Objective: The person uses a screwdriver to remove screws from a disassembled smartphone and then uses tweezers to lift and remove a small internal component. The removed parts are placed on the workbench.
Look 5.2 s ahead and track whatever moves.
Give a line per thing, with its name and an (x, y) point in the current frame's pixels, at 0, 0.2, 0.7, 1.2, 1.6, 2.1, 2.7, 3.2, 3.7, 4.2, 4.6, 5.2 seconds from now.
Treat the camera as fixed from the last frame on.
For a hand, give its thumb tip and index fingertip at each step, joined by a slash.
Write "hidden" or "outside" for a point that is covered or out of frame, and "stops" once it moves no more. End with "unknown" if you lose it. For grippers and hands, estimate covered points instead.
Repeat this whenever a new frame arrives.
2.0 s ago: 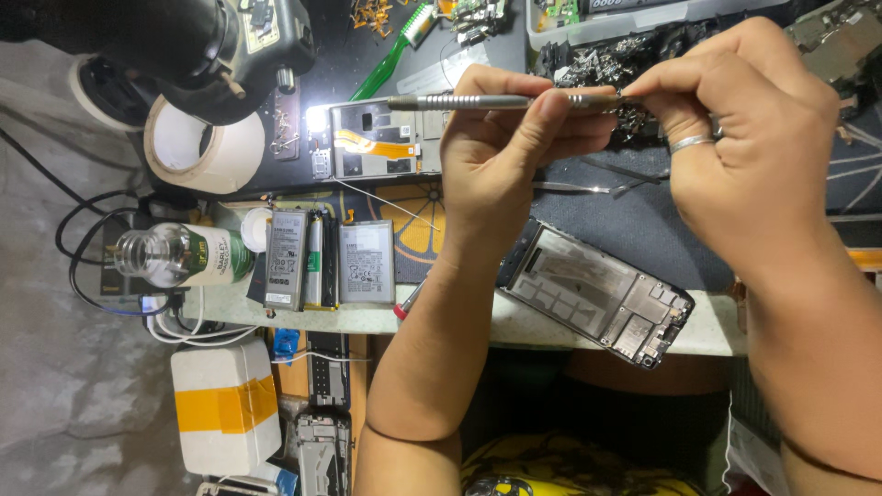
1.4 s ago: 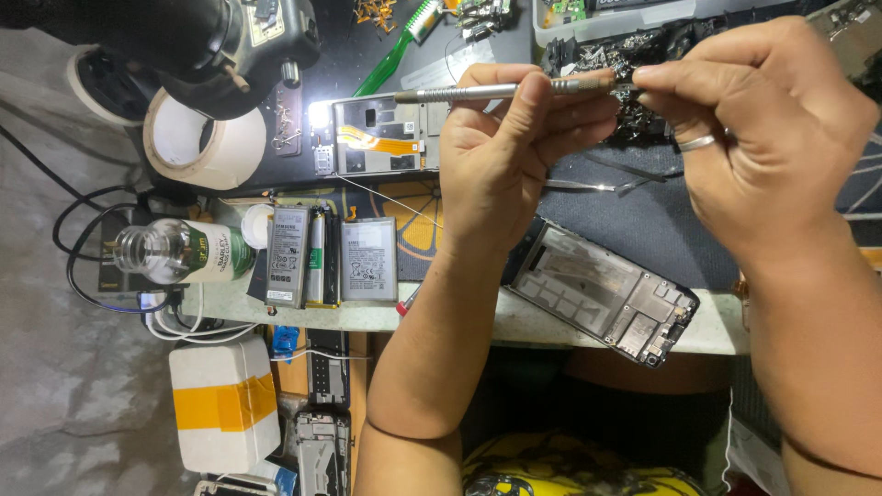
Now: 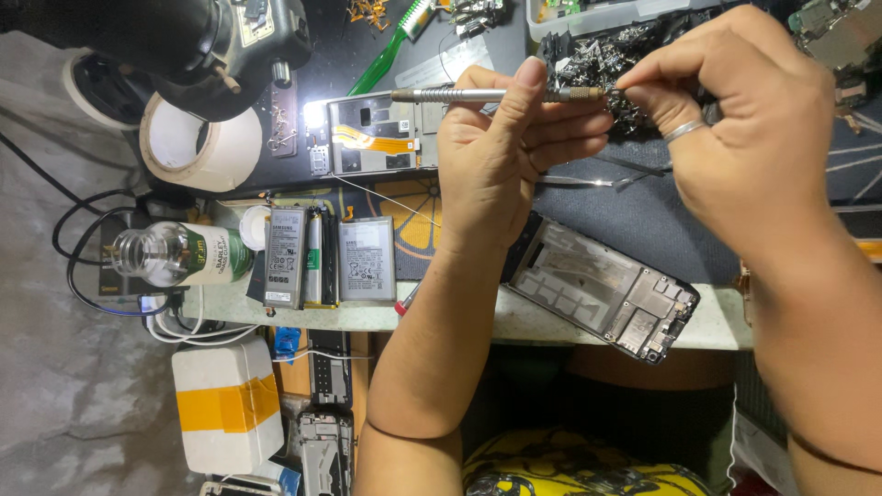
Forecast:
silver precision screwdriver handle: (496, 95) (494, 95) (499, 94) (520, 93) (514, 90) (507, 93) (507, 100) (502, 92) (496, 92) (492, 93) (494, 88) (498, 89)
left hand: (525, 71)/(533, 95) (532, 72)/(527, 91) (532, 73)/(537, 99) (518, 65)/(565, 87) (517, 66)/(553, 94) (527, 82)/(531, 86) (557, 95)/(540, 100) (554, 96)/(537, 99) (536, 87)/(530, 90) (513, 77)/(521, 87) (511, 72)/(523, 86) (524, 72)/(532, 91)
right hand: (644, 87)/(645, 79) (668, 95)/(653, 88) (642, 93)/(647, 94) (633, 101)/(641, 94) (630, 97)/(638, 79) (648, 74)/(654, 80) (636, 107)/(620, 82) (610, 125)/(626, 99) (606, 133)/(617, 93) (627, 110)/(625, 81) (623, 108)/(627, 76) (632, 106)/(630, 93)

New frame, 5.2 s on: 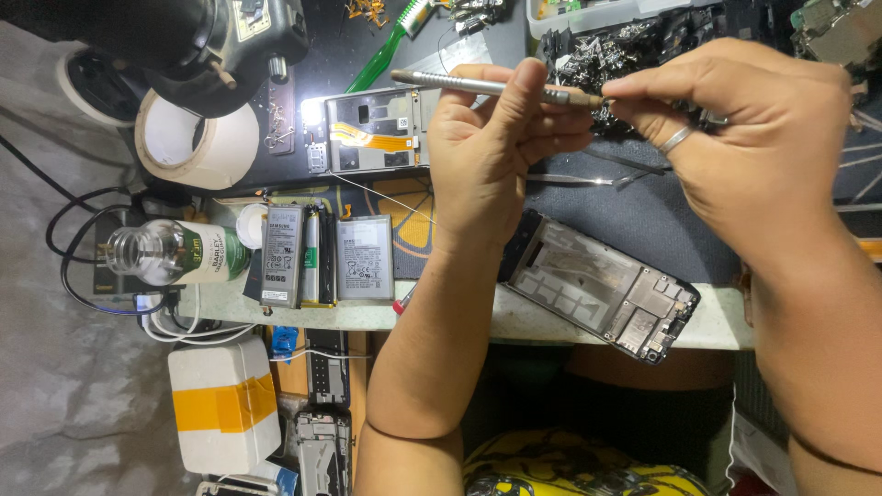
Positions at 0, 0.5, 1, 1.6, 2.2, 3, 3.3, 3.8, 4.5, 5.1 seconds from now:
silver precision screwdriver handle: (496, 88) (491, 88) (488, 90) (491, 92) (485, 93) (503, 97) (504, 98) (503, 100) (453, 180) (417, 280)
left hand: (522, 71)/(530, 91) (522, 72)/(533, 91) (525, 68)/(536, 86) (525, 71)/(533, 89) (534, 80)/(519, 93) (526, 68)/(523, 102) (526, 68)/(520, 103) (524, 66)/(522, 105) (483, 159)/(463, 168) (435, 267)/(428, 268)
right hand: (631, 105)/(629, 92) (636, 107)/(627, 94) (638, 113)/(623, 94) (654, 111)/(622, 94) (659, 104)/(632, 95) (615, 108)/(609, 91) (632, 111)/(625, 91) (646, 98)/(631, 94) (637, 135)/(615, 109) (538, 233)/(519, 222)

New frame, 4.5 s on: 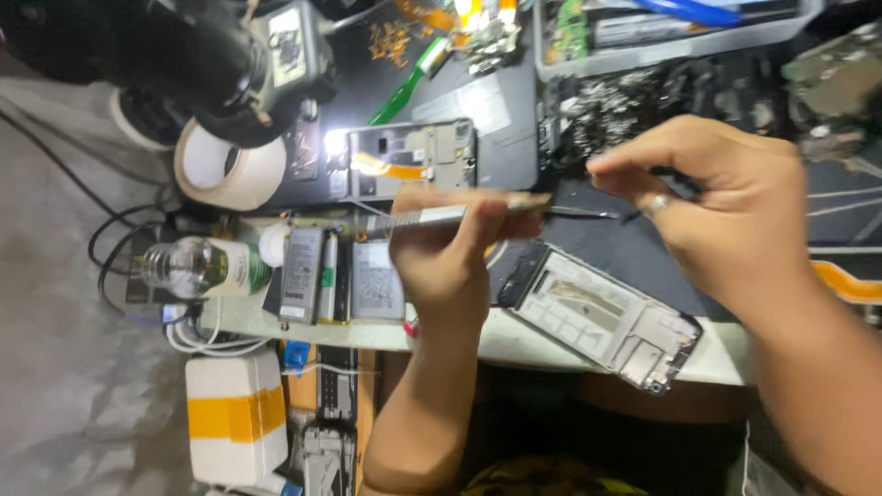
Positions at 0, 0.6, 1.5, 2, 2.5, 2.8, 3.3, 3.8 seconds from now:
silver precision screwdriver handle: (459, 212) (424, 300) (435, 291) (434, 293) (435, 294) stops
left hand: (486, 195)/(469, 201) (441, 289)/(435, 290) (450, 279)/(443, 278) (450, 280)/(443, 281) (452, 280)/(441, 285) (465, 281)/(450, 286) (458, 281)/(444, 284) (456, 282)/(441, 285)
right hand: (626, 178)/(605, 155) (538, 262)/(521, 251) (556, 262)/(515, 253) (539, 264)/(512, 255) (534, 265)/(515, 256) (550, 261)/(521, 256) (545, 263)/(517, 256) (537, 261)/(514, 256)

